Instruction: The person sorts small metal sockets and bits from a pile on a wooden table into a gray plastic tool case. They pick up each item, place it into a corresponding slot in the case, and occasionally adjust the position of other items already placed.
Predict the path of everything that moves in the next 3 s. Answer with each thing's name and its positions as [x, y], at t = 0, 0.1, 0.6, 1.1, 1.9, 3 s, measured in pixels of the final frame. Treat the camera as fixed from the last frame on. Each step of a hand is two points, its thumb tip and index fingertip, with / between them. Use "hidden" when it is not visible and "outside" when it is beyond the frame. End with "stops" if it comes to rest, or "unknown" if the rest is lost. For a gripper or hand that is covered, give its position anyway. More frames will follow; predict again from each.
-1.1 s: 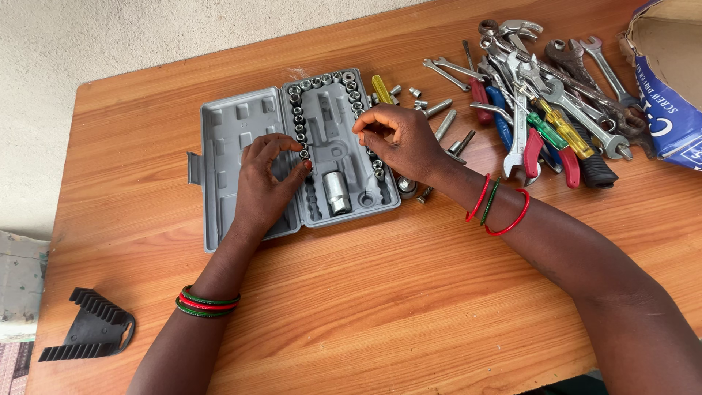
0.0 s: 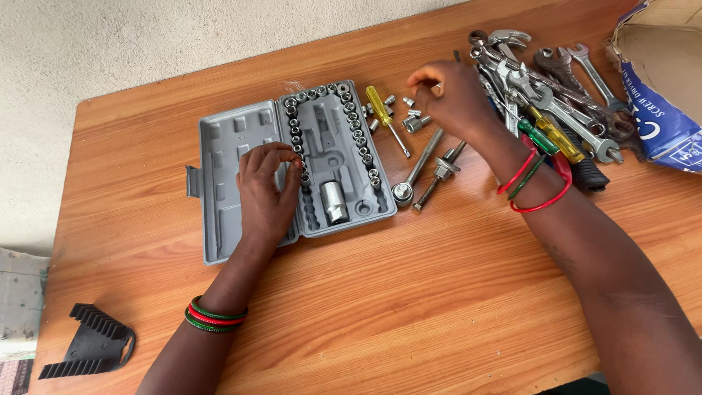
small chrome socket: [374, 125] [374, 125] [373, 131] [354, 125] [322, 183] hidden
left hand: [298, 163]/[296, 162] [302, 165]/[301, 163] [300, 161]/[301, 162] [290, 156]/[295, 160] [327, 191]/[321, 173] [310, 192]/[305, 186]
right hand: [415, 92]/[410, 85] [404, 102]/[400, 96] [383, 139]/[369, 127] [362, 133]/[356, 118] [332, 192]/[330, 173] [334, 177]/[329, 169]

